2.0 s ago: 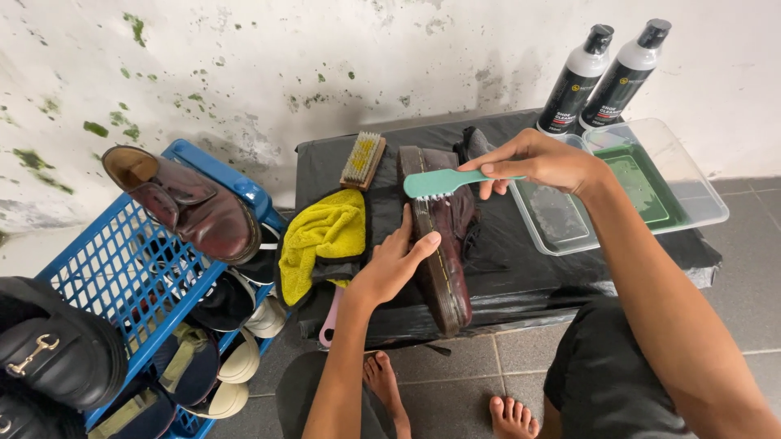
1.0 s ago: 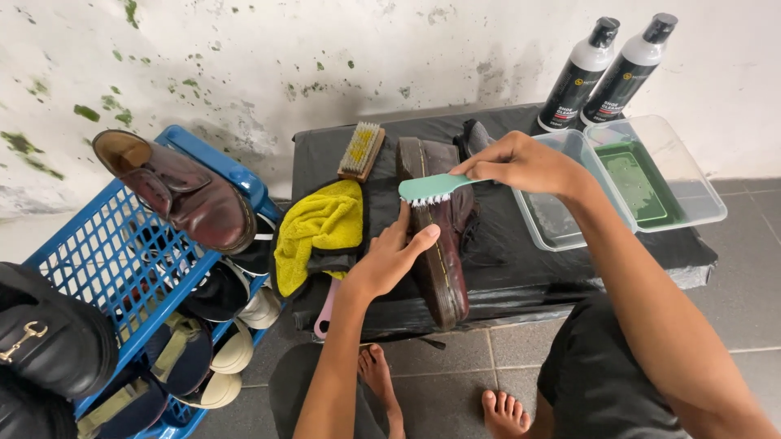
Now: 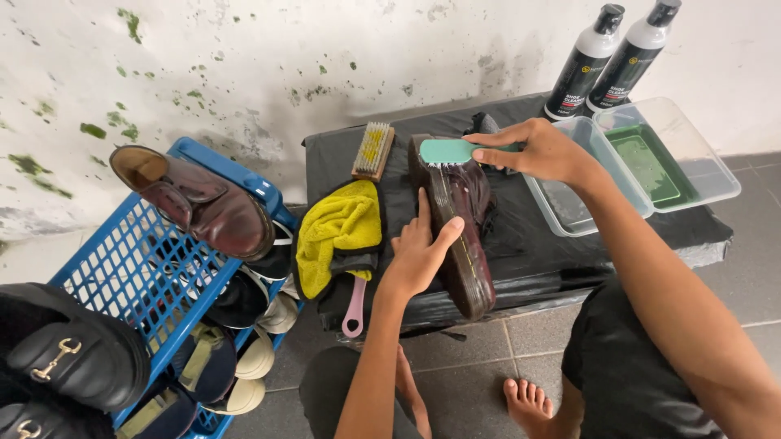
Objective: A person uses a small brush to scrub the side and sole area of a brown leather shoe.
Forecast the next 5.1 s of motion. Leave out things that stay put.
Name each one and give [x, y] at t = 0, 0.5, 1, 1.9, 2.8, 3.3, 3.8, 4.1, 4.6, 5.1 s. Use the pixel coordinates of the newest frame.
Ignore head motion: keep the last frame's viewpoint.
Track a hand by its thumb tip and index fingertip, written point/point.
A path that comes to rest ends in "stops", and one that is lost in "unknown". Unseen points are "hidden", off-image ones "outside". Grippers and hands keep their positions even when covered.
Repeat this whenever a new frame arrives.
left hand: [463, 219]/[421, 188] [461, 223]/[422, 190] [463, 224]/[422, 191] [466, 218]/[423, 187] [461, 227]/[424, 183] [473, 239]/[429, 181] stops
right hand: [473, 160]/[465, 140] [477, 143]/[470, 126] [473, 146]/[467, 126] [485, 178]/[469, 154] [487, 154]/[474, 134] [486, 158]/[477, 141] [480, 156]/[470, 133] [480, 141]/[472, 133] [472, 158]/[464, 143] [480, 151]/[472, 140]

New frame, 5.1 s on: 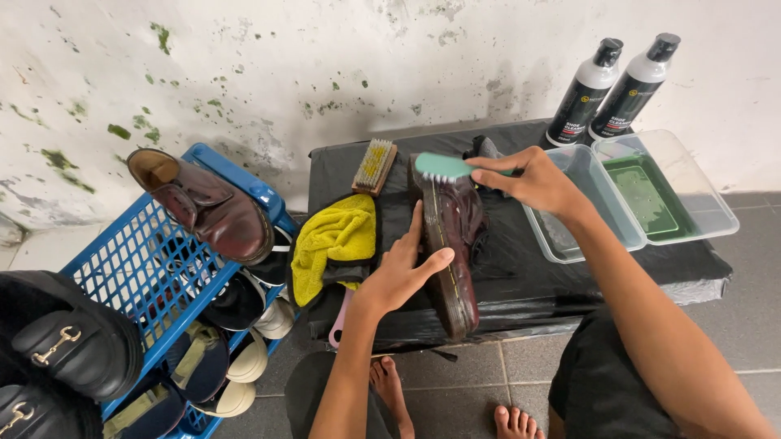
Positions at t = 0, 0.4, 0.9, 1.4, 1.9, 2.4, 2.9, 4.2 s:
mint green scrub brush: [465, 169] [467, 193] [469, 172] [466, 200] [466, 181] [465, 187] [465, 187] [471, 171]
right hand: [473, 173]/[466, 161] [476, 182]/[469, 168] [480, 182]/[471, 171] [479, 203]/[468, 192] [477, 186]/[468, 171] [479, 193]/[471, 179] [474, 193]/[467, 181] [478, 185]/[470, 165]

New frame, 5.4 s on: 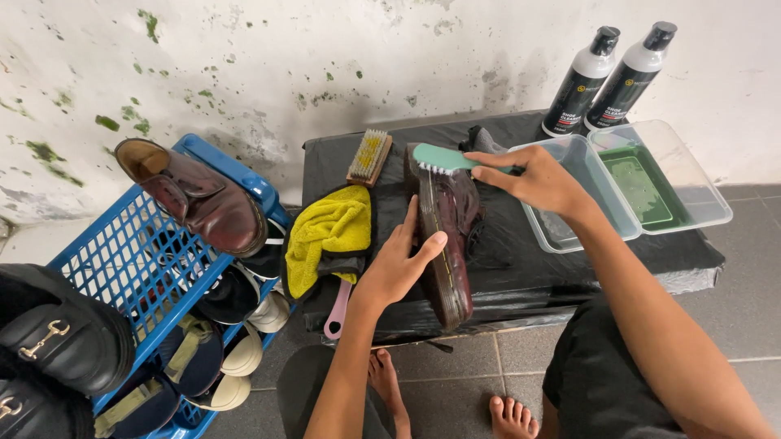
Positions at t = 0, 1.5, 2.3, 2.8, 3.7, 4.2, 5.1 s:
mint green scrub brush: [464, 161] [464, 158] [464, 159] [461, 163] [469, 181] [456, 199] [476, 167]
right hand: [480, 187]/[468, 173] [476, 170]/[469, 152] [473, 175]/[466, 147] [469, 177]/[461, 153] [482, 191]/[472, 172] [479, 204]/[467, 184] [493, 193]/[482, 174]

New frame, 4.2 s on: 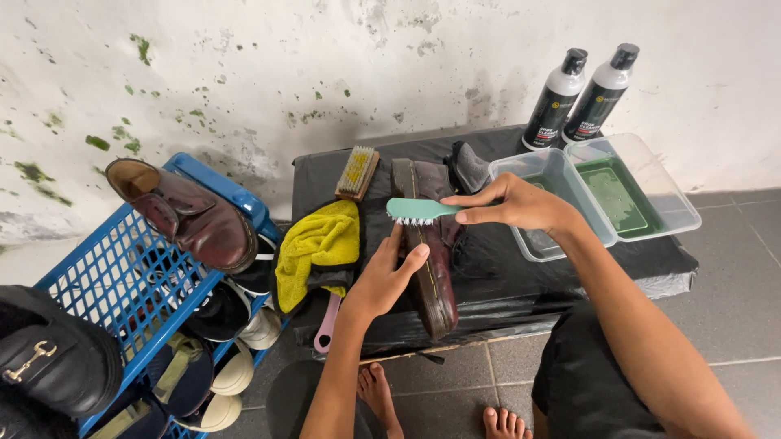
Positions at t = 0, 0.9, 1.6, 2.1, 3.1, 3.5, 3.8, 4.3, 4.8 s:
mint green scrub brush: [441, 210] [459, 179] [441, 161] [448, 163] [444, 169] [441, 174] [439, 180] [444, 178] [441, 184]
right hand: [462, 214]/[451, 195] [476, 204]/[465, 186] [448, 158]/[444, 146] [458, 158]/[471, 157] [465, 163]/[451, 158] [464, 170]/[451, 167] [459, 173]/[448, 169] [463, 167]/[453, 162] [459, 188]/[452, 178]

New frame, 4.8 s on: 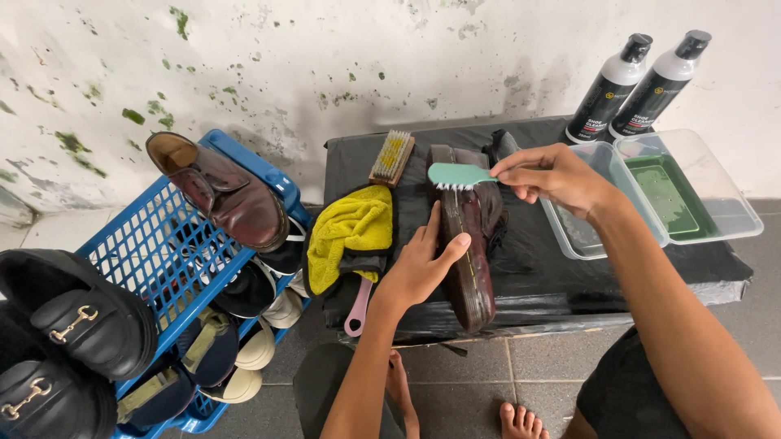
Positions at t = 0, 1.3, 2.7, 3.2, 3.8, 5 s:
mint green scrub brush: [482, 174] [484, 185] [477, 175] [477, 199] [471, 203] [480, 202]
right hand: [502, 179]/[494, 169] [506, 195]/[486, 178] [494, 188]/[478, 173] [495, 210]/[476, 197] [486, 216]/[465, 206] [501, 209]/[483, 202]

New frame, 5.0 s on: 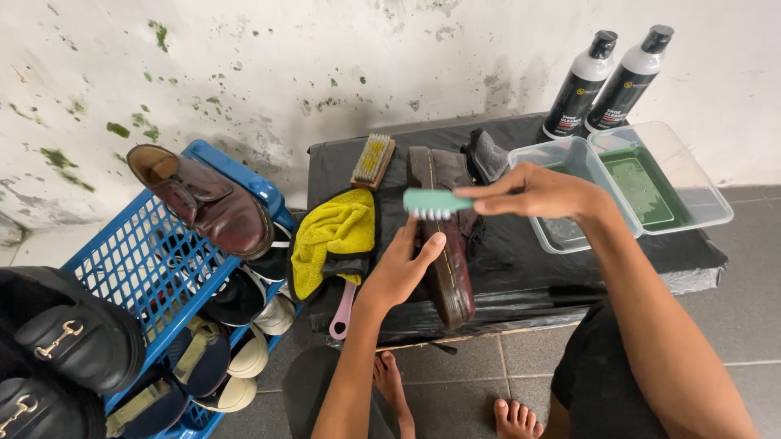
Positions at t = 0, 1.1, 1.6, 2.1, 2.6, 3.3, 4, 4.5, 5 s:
mint green scrub brush: [459, 201] [461, 188] [476, 167] [475, 171] [472, 183] [465, 177] [458, 173] [472, 196] [468, 158]
left hand: [443, 234]/[415, 209] [450, 256]/[415, 200] [442, 253]/[416, 201] [428, 237]/[421, 209] [419, 232]/[420, 210] [440, 232]/[416, 205] [459, 226]/[413, 185] [458, 226]/[416, 177] [459, 224]/[415, 174]
right hand: [479, 207]/[463, 201] [474, 196]/[464, 183] [494, 177]/[483, 151] [498, 175]/[503, 164] [502, 193]/[495, 176] [490, 188]/[466, 169] [479, 190]/[459, 163] [492, 205]/[475, 188] [475, 174]/[462, 158]

